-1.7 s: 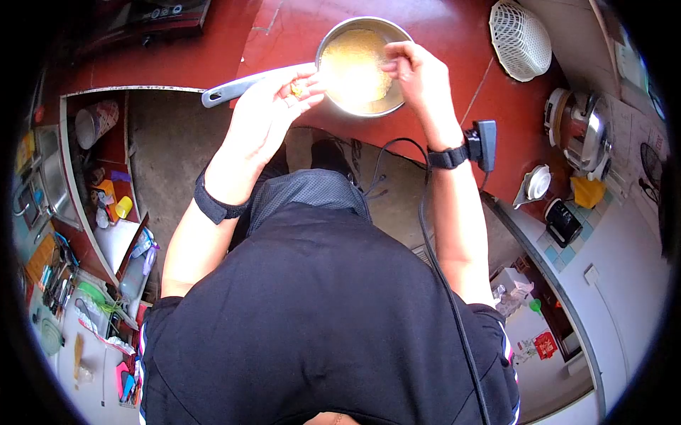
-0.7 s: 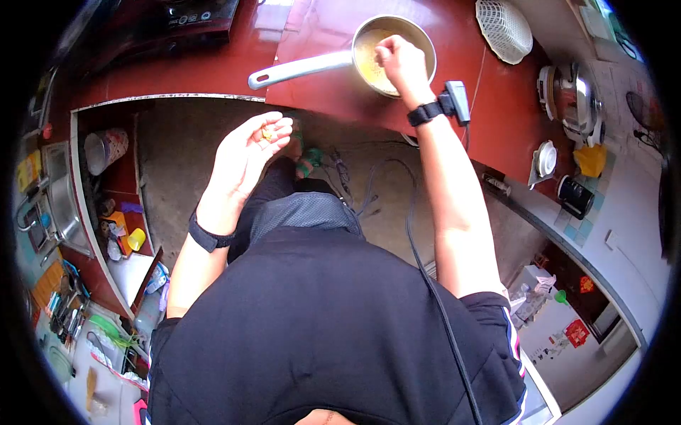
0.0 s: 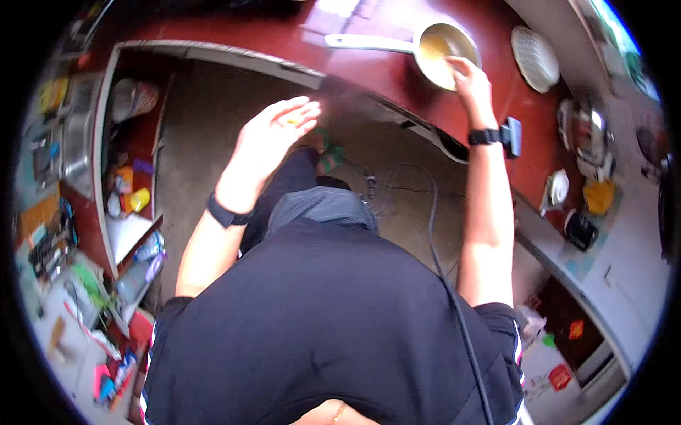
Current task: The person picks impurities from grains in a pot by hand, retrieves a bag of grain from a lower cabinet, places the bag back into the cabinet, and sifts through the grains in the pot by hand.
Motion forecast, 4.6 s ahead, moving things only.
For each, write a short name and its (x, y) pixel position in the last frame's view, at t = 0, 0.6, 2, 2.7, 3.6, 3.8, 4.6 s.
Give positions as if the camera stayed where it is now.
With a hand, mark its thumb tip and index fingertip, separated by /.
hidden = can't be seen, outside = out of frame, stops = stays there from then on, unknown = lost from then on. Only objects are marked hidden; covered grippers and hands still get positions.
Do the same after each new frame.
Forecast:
steel saucepan with long handle: (446, 56) (446, 56) (446, 56) (429, 43) (536, 198) (520, 227) (495, 202)
small yellowish clump of grain impurities: (291, 121) (178, 123) hidden hidden hidden hidden hidden
left hand: (280, 103)/(303, 100) (168, 121)/(176, 113) (235, 11)/(258, 7) (393, 43)/(382, 25) (531, 224)/(530, 218) (518, 246)/(520, 241) (491, 211)/(492, 205)
right hand: (456, 68)/(451, 59) (454, 89)/(454, 82) (416, 212)/(417, 203) (448, 302)/(448, 297) (521, 273)/(520, 270) (525, 261)/(523, 259) (531, 218)/(533, 215)

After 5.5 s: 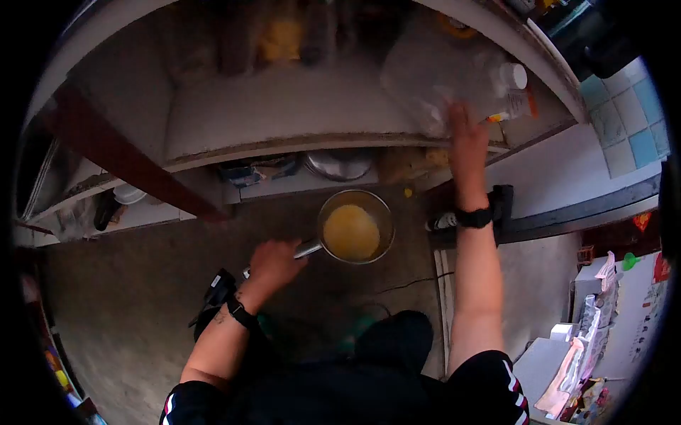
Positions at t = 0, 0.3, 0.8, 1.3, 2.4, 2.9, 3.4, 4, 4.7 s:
steel saucepan with long handle: (355, 226) (354, 233) (348, 228) (348, 229) (338, 223) (338, 227) (322, 255) hidden hidden
spouted bag of yellow grain: (281, 37) (281, 37) (281, 37) (281, 37) (317, 47) (336, 66) (377, 79) (621, 239) hidden
clear, nearly empty spouted bag: (447, 72) (398, 58) (377, 31) (390, 37) (390, 37) hidden hidden hidden hidden
white screw cap: hidden hidden hidden hidden hidden (414, 55) (452, 105) (617, 223) hidden
left hand: (304, 261)/(298, 245) (303, 263)/(295, 253) (300, 261)/(296, 247) (298, 265)/(289, 251) (294, 261)/(286, 252) (293, 268)/(286, 257) (238, 331)/(227, 309) unknown
right hand: (453, 108)/(448, 103) (411, 78)/(413, 69) (380, 40)/(387, 31) (331, 66)/(348, 37) (318, 40)/(340, 21) (353, 84)/(358, 79) (393, 133)/(391, 117) (588, 309)/(577, 270) unknown

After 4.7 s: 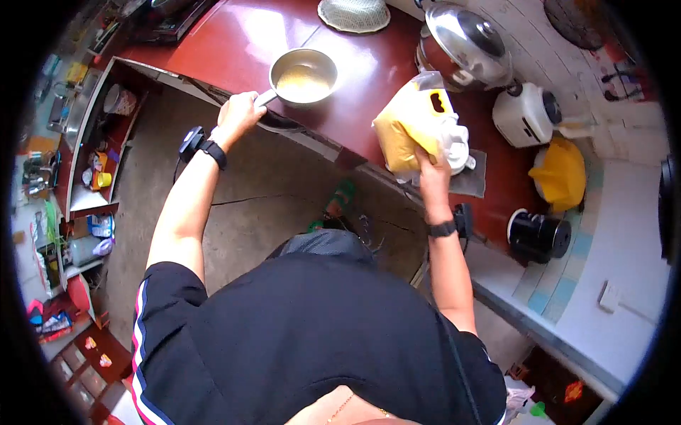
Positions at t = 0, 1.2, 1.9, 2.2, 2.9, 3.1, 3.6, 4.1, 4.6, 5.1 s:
spouted bag of yellow grain: (413, 125) (372, 78) (367, 82) (365, 83) (362, 87) (364, 95) (359, 104) (347, 93) stops
white screw cap: (459, 135) hidden (330, 60) (321, 74) (303, 104) (316, 111) hidden hidden hidden hidden
left hand: (262, 109)/(256, 102) (346, 82)/(351, 68) (340, 62)/(334, 56) (339, 59)/(328, 58) (308, 90)/(314, 97) (336, 113)/(327, 99) (340, 115)/(346, 110) (330, 100)/(344, 101) (329, 96)/(347, 101) unknown
right hand: (419, 148)/(425, 139) (388, 77)/(395, 56) (392, 94)/(398, 89) (380, 103)/(387, 78) (377, 94)/(380, 83) (380, 94)/(380, 91) (383, 84)/(385, 95) (373, 72)/(383, 86) (370, 62)/(383, 81) (372, 62)/(385, 82)

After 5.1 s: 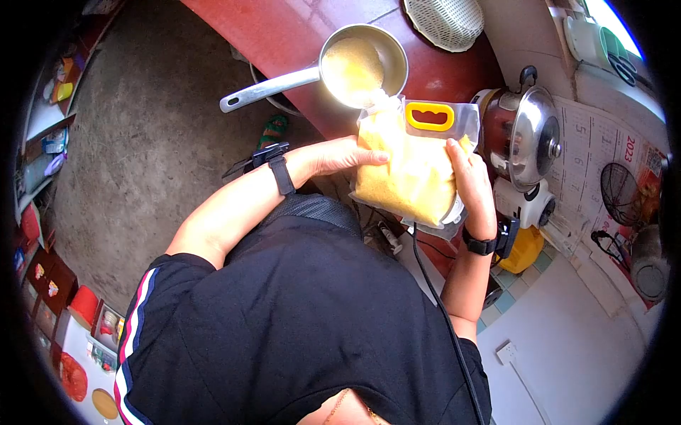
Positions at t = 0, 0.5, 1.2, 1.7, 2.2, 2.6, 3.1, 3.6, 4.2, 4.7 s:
steel saucepan with long handle: (363, 66) (363, 66) (363, 66) (363, 66) (362, 74) (354, 37) (359, 46) stops
spouted bag of yellow grain: (412, 163) (411, 161) (418, 145) (410, 148) (409, 149) (408, 150) (410, 151) (424, 163) (420, 163) (419, 162)
right hand: (452, 142)/(445, 158) (450, 146)/(442, 157) (451, 143)/(436, 127) (446, 155)/(437, 135) (444, 156)/(439, 140) (444, 160)/(451, 143) (449, 159)/(458, 144) (448, 160)/(455, 143) (451, 156)/(451, 146) (451, 156)/(450, 146)

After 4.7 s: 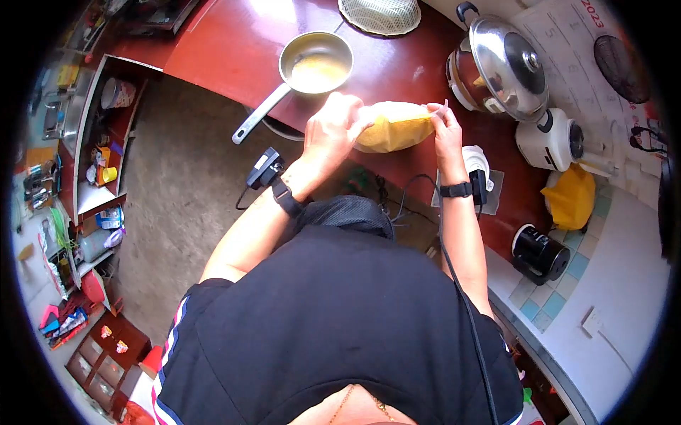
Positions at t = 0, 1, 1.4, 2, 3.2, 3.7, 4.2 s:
spouted bag of yellow grain: (394, 126) (392, 124) (388, 116) (382, 101) (378, 104) stops
left hand: (370, 120)/(358, 106) (351, 143)/(349, 121) (371, 139)/(362, 123) (364, 121)/(359, 134) (358, 120)/(350, 135) (355, 119)/(339, 137) (355, 119)/(349, 139)
right hand: (432, 114)/(427, 106) (409, 124)/(410, 113) (407, 113)/(410, 108) (398, 80)/(414, 84) (395, 79)/(415, 86) (392, 76)/(412, 83) (393, 76)/(414, 88)

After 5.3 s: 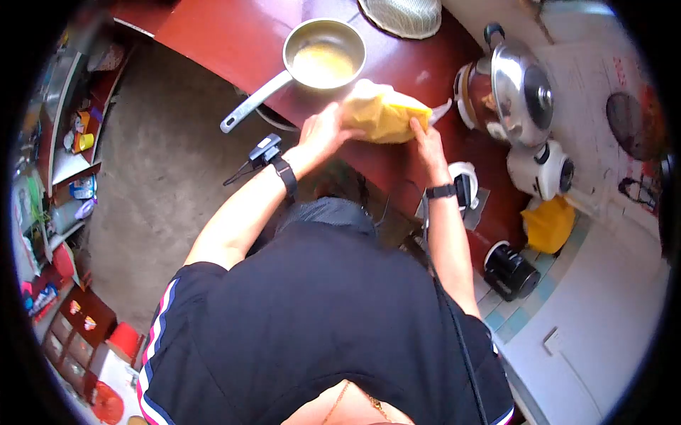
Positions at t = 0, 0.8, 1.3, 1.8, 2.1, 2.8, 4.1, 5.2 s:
spouted bag of yellow grain: (385, 115) (377, 114) (379, 116) (380, 116) (379, 116) (378, 116) (387, 122) (372, 171)
left hand: (363, 133)/(346, 112) (357, 93)/(355, 76) (368, 98)/(368, 79) (371, 99)/(367, 81) (372, 100)/(371, 79) (359, 100)/(367, 76) (360, 92)/(361, 72) (353, 192)/(349, 156)
right hand: (410, 119)/(408, 118) (409, 117)/(405, 117) (409, 120)/(405, 121) (409, 121)/(405, 120) (408, 120)/(404, 119) (407, 121)/(404, 119) (401, 131)/(402, 116) (385, 187)/(389, 171)

